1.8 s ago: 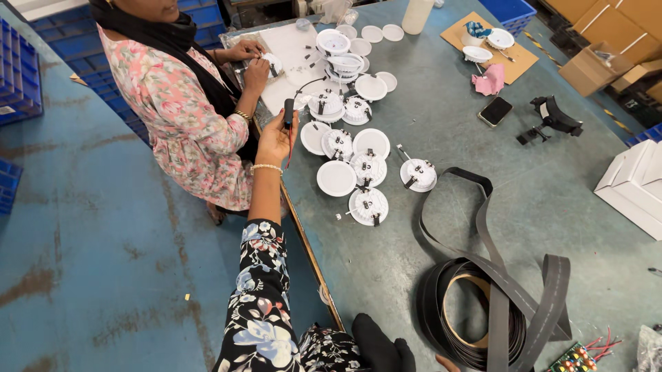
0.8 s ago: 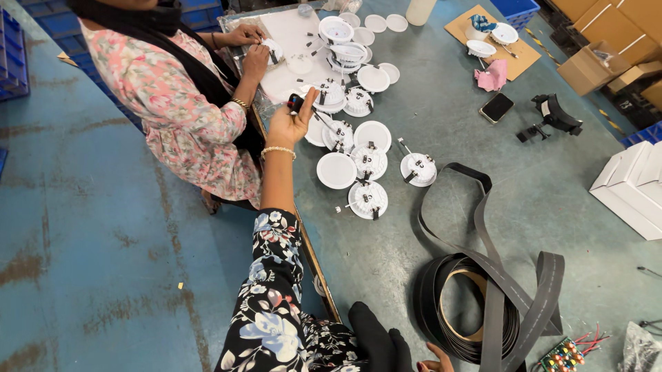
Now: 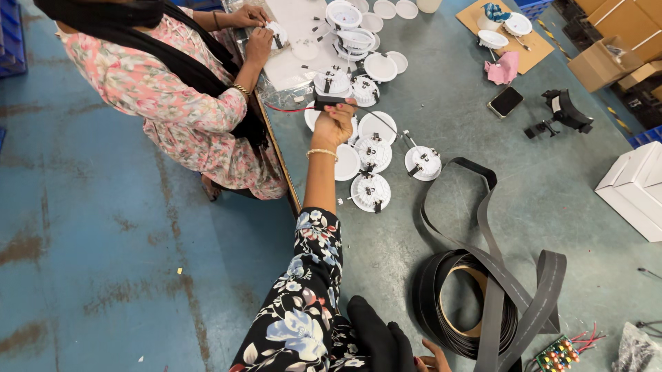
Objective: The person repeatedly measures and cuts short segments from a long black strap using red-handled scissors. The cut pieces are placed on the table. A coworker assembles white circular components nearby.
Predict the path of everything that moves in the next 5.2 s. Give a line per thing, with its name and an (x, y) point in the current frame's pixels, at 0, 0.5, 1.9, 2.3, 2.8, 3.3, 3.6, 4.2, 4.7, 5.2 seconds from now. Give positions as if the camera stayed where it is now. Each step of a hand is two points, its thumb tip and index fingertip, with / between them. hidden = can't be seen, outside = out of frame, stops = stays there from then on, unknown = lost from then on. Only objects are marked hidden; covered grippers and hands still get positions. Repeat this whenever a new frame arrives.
small circuit board with red and black wires: (329, 102) hidden outside outside outside outside outside stops
short black sleeve template: (329, 102) (445, 260) outside outside outside outside outside outside outside outside
long black coiled strap: (491, 267) (491, 267) (491, 267) (491, 267) (491, 267) (491, 267) (491, 267) (482, 260) (510, 281) (530, 301)
left hand: (341, 91)/(348, 94) (466, 246)/(469, 256) outside outside outside outside outside outside outside outside
right hand: (410, 346)/(426, 331) (440, 342)/(441, 327) outside outside outside outside outside outside outside outside

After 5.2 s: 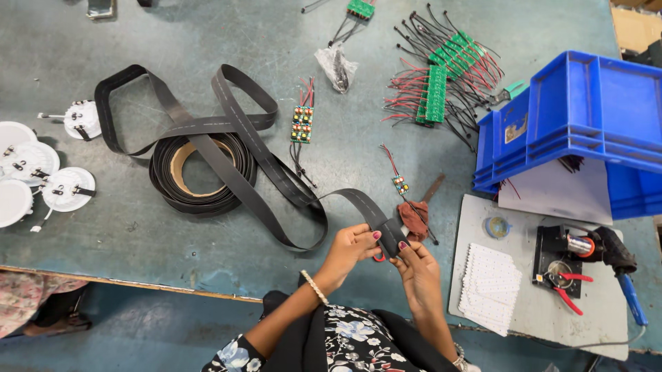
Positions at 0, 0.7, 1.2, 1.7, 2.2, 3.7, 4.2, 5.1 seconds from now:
short black sleeve template: (392, 237) (392, 242) (394, 241) (394, 244) (385, 259) (365, 275) (288, 258) (146, 269)
long black coiled strap: (193, 128) (199, 130) (200, 129) (200, 129) (202, 128) (203, 132) (188, 126) (181, 116)
red-handled scissors: (379, 254) (379, 254) (379, 254) (379, 254) (379, 254) (379, 254) (379, 254) (355, 226)
left hand: (374, 235)/(382, 234) (380, 238)/(387, 232) (379, 235)/(388, 232) (378, 238)/(385, 241) (373, 247)/(382, 248) (362, 284)/(373, 282) (281, 260)/(288, 250) (147, 271)/(157, 265)
right hand: (406, 246)/(403, 245) (403, 252)/(404, 251) (402, 254)/(404, 252) (402, 257)/(404, 254) (401, 256)/(395, 250) (383, 260)/(375, 258) (307, 247)/(305, 248) (354, 250)/(365, 253)

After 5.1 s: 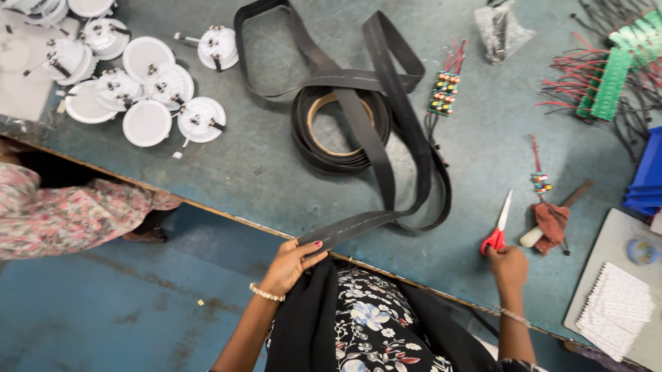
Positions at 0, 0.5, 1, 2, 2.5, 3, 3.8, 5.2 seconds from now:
short black sleeve template: (313, 241) (288, 219) (286, 221) (286, 226) (286, 225) (286, 225) (285, 225) hidden
long black coiled strap: (342, 82) (338, 81) (324, 80) (325, 79) (325, 80) (327, 82) (328, 78) (334, 80)
red-handled scissors: (499, 229) (372, 244) (303, 241) (296, 241) (294, 239) (292, 240) (300, 242) (458, 231)
left hand: (316, 244)/(321, 238) (289, 222)/(290, 222) (287, 224)/(291, 218) (288, 229)/(292, 225) (288, 228)/(292, 222) (288, 227)/(293, 223) (288, 227)/(292, 224) (281, 198)/(260, 189)
right hand: (489, 251)/(499, 257) (389, 266)/(383, 269) (321, 256)/(321, 263) (317, 256)/(322, 262) (318, 254)/(323, 263) (319, 254)/(322, 262) (327, 257)/(335, 265) (462, 244)/(498, 246)

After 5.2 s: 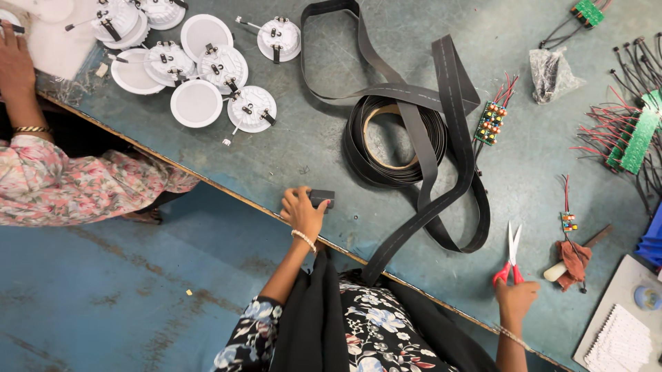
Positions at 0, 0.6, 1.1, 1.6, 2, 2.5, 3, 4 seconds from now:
short black sleeve template: hidden hidden (332, 239) (353, 243) stops
left hand: (327, 204)/(308, 191) (325, 198)/(312, 187) (341, 235)/(340, 232) (348, 238)/(347, 237) stops
right hand: (496, 272)/(533, 278) (380, 243)/(379, 250) (381, 231)/(377, 235) (376, 239)/(373, 243) (373, 245)/(369, 246) (374, 236)/(365, 245) (373, 237)/(365, 246) (368, 245)/(363, 245)

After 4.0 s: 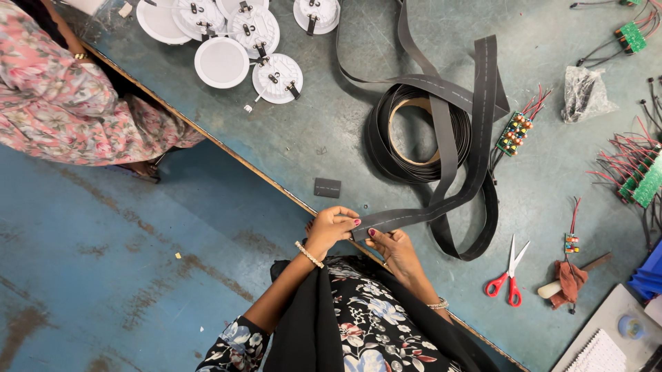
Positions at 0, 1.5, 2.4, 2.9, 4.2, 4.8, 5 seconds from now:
red-handled scissors: (510, 273) (510, 273) (507, 270) (510, 279) (378, 250) stops
right hand: (375, 231)/(369, 230) (444, 242)/(434, 242) (486, 277)/(496, 295) (506, 281)/(485, 281) (386, 273)/(374, 257) stops

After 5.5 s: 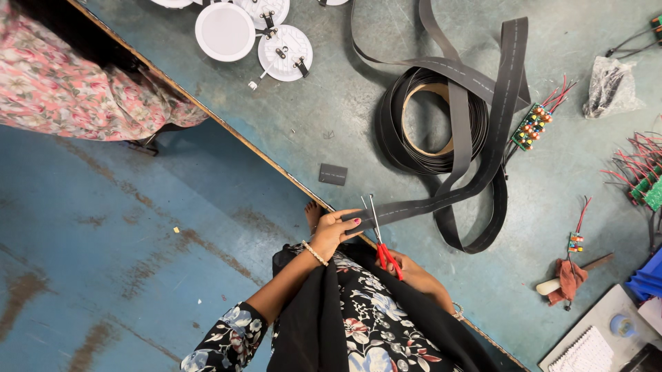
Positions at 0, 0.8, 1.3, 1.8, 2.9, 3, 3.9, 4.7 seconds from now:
short black sleeve template: (357, 220) (355, 221) (354, 220) (355, 221) hidden hidden (373, 225) (379, 227)
red-handled scissors: (381, 244) (379, 246) (378, 245) (386, 235) (518, 263) stops
short black strap piece: hidden hidden hidden (360, 221) (335, 146) (333, 146) (332, 153) (332, 153)
left hand: (356, 221)/(362, 213) (356, 220)/(360, 212) (353, 219)/(359, 211) (355, 222)/(361, 214) (332, 147)/(325, 142) (325, 147)/(318, 143) (368, 221)/(366, 223) (375, 221)/(375, 215)
right hand: (385, 267)/(377, 258) (382, 266)/(380, 273) (378, 266)/(381, 274) (385, 260)/(387, 265) (457, 248)/(459, 262) (419, 243)/(425, 253) (394, 212)/(390, 215) (392, 230)/(399, 217)

